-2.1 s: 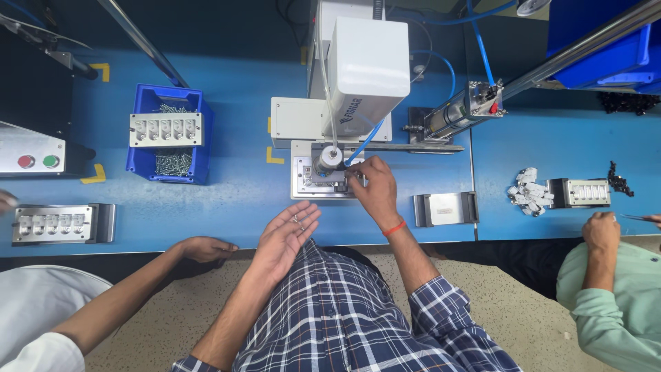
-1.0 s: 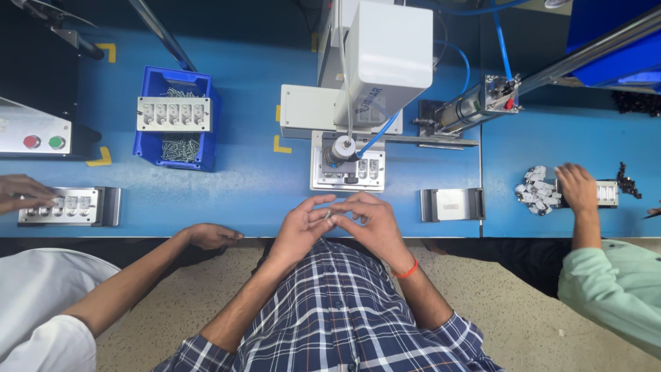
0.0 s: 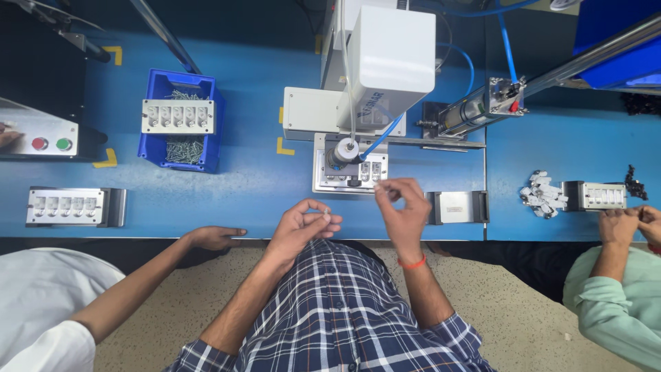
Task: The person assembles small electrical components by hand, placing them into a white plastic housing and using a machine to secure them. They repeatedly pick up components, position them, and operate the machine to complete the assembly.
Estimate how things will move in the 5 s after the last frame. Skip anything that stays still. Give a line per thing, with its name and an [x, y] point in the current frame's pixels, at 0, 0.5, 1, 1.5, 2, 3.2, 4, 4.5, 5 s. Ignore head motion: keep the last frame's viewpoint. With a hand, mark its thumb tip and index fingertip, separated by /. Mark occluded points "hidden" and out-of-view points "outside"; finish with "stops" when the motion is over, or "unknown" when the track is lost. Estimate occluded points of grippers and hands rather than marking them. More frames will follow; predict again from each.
five-slot metal fixture plate: [352, 172] [352, 172] [352, 172] [352, 172] [352, 172] [352, 172] [275, 161] [202, 171] [163, 150]
handful of small screws: [322, 216] [312, 216] [311, 216] [300, 204] [278, 185] hidden hidden hidden hidden
left hand: [326, 216]/[329, 212] [317, 215]/[319, 210] [313, 219]/[317, 218] [305, 206]/[311, 206] [279, 183]/[288, 185] [269, 177]/[279, 177] [277, 190]/[283, 187] [240, 175]/[240, 164] [169, 147]/[178, 142]
right hand: [374, 189]/[376, 185] [350, 170]/[361, 161] [321, 218]/[317, 209] [307, 208]/[305, 202] [305, 166]/[305, 161] [290, 161]/[289, 155] [305, 188]/[295, 144] [242, 203]/[228, 147] [292, 217]/[289, 195]

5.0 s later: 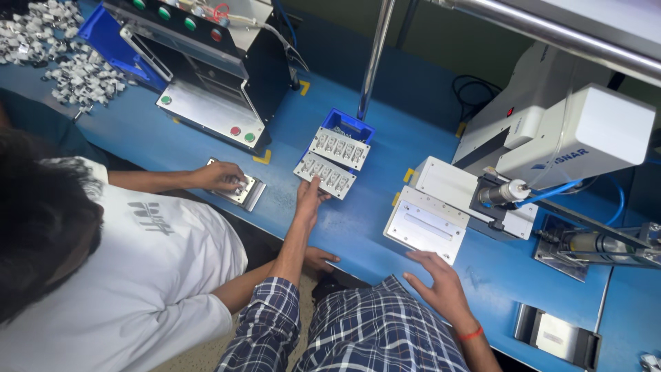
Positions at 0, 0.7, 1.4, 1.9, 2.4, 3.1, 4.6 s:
five-slot metal fixture plate: [324, 176] [328, 165] [337, 156] stops
handful of small screws: hidden hidden hidden hidden [316, 178] [330, 203] [462, 277]
left hand: [317, 172]/[324, 171] [322, 162]/[328, 161] [338, 165]/[333, 157] [329, 160]/[326, 151] [308, 156]/[314, 160] [333, 198]/[333, 180] [465, 279]/[466, 271]
right hand: [404, 276]/[407, 255] [410, 286]/[414, 271] [415, 312]/[431, 286] [412, 312]/[430, 288] [413, 313]/[430, 289] [411, 315]/[429, 290] [482, 290]/[475, 289]

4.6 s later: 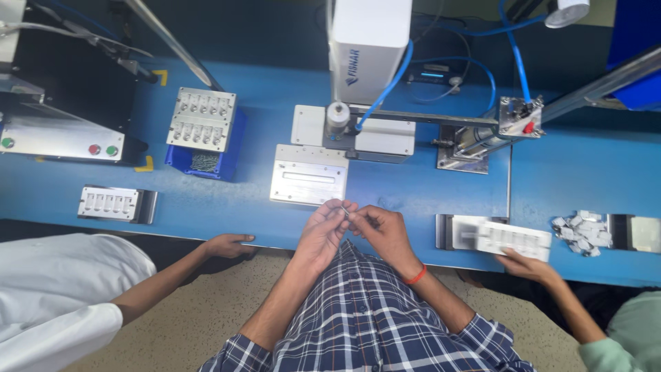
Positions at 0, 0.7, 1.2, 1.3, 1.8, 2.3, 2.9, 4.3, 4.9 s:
five-slot metal fixture plate: [513, 242] [513, 242] [480, 234] [480, 230] [310, 183] [296, 179] [307, 179] stops
five-slot metal fixture plate: [108, 204] [108, 204] [108, 204] [108, 204] [108, 204] [108, 204] [108, 204] [344, 203] hidden
handful of small screws: [339, 211] [344, 223] [315, 231] [309, 233] [280, 240] [266, 232] [262, 235] [261, 236] [309, 216]
left hand: [340, 212]/[343, 203] [345, 221]/[345, 211] [333, 227]/[332, 220] [330, 227]/[330, 219] [283, 234]/[283, 225] [265, 229]/[269, 219] [262, 233]/[263, 222] [267, 235]/[265, 225] [316, 214]/[316, 205]
right hand: [352, 217]/[350, 218] [392, 245]/[404, 225] [474, 247]/[471, 216] [476, 240]/[474, 211] [322, 202]/[321, 163] [306, 205]/[305, 161] [391, 81]/[393, 63] [354, 202]/[354, 188] [392, 196]/[395, 188]

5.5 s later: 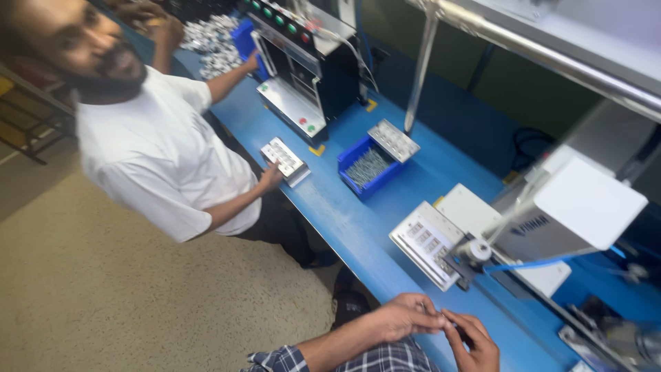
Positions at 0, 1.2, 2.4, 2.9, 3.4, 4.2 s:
handful of small screws: [428, 311] [403, 269] [394, 264] [389, 262] [394, 270] [388, 271]
left hand: [438, 317]/[431, 311] [414, 280]/[414, 278] [398, 265]/[409, 269] [395, 263]/[403, 265] [400, 272]/[410, 276] [399, 264]/[408, 272]
right hand: [445, 325]/[445, 309] [445, 299]/[449, 296] [458, 296]/[465, 292] [461, 284]/[467, 281] [440, 290]/[446, 287] [467, 292]/[472, 289]

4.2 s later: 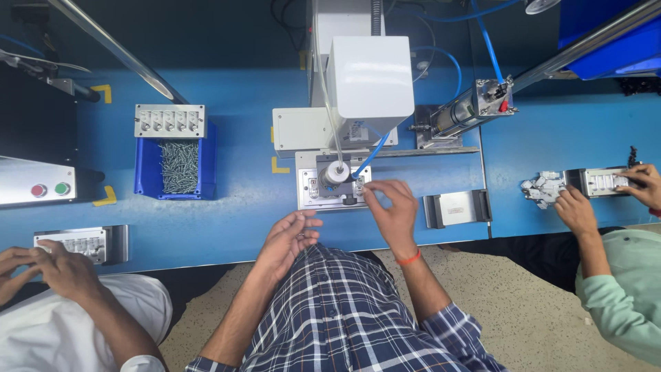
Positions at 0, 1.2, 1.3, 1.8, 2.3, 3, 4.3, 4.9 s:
handful of small screws: [301, 231] [316, 234] [311, 230] hidden hidden hidden hidden hidden
left hand: [303, 218]/[314, 215] [326, 232]/[333, 231] [317, 226]/[324, 224] [296, 234]/[299, 221] [300, 239]/[309, 216] [310, 249]/[285, 198] [278, 237]/[279, 225] [256, 226]/[268, 213]
right hand: [365, 192]/[366, 187] [337, 235]/[336, 227] [347, 223]/[347, 217] [354, 186]/[355, 182] [358, 189]/[364, 178] [316, 250]/[305, 244] [300, 188]/[299, 182] [295, 185]/[294, 180]

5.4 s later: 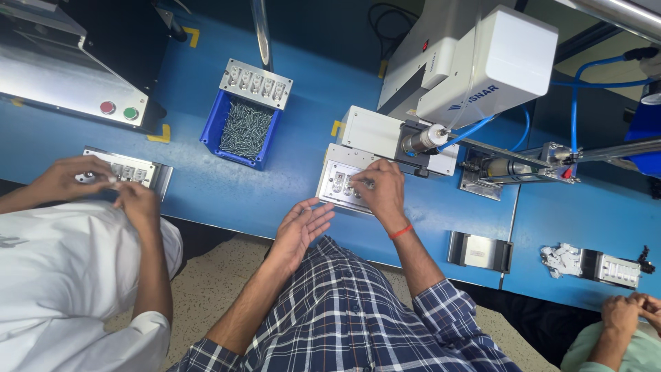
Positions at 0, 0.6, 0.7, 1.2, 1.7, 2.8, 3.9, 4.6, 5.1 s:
five-slot metal fixture plate: [357, 186] [357, 186] [357, 186] [357, 186] [357, 186] [356, 183] [245, 112] stops
left hand: [307, 208]/[319, 200] [324, 207]/[335, 193] [325, 206]/[339, 193] [313, 207]/[323, 196] [305, 208]/[313, 199] [320, 219]/[320, 206] [239, 110]/[244, 104] [258, 139]/[253, 123] [228, 116]/[236, 118]
right hand: [352, 186]/[355, 180] [334, 220]/[333, 211] [334, 221]/[333, 213] [345, 179]/[348, 174] [347, 177]/[348, 172] [355, 205]/[358, 166] [356, 243]/[359, 229] [367, 231]/[369, 224] [367, 231]/[368, 224]

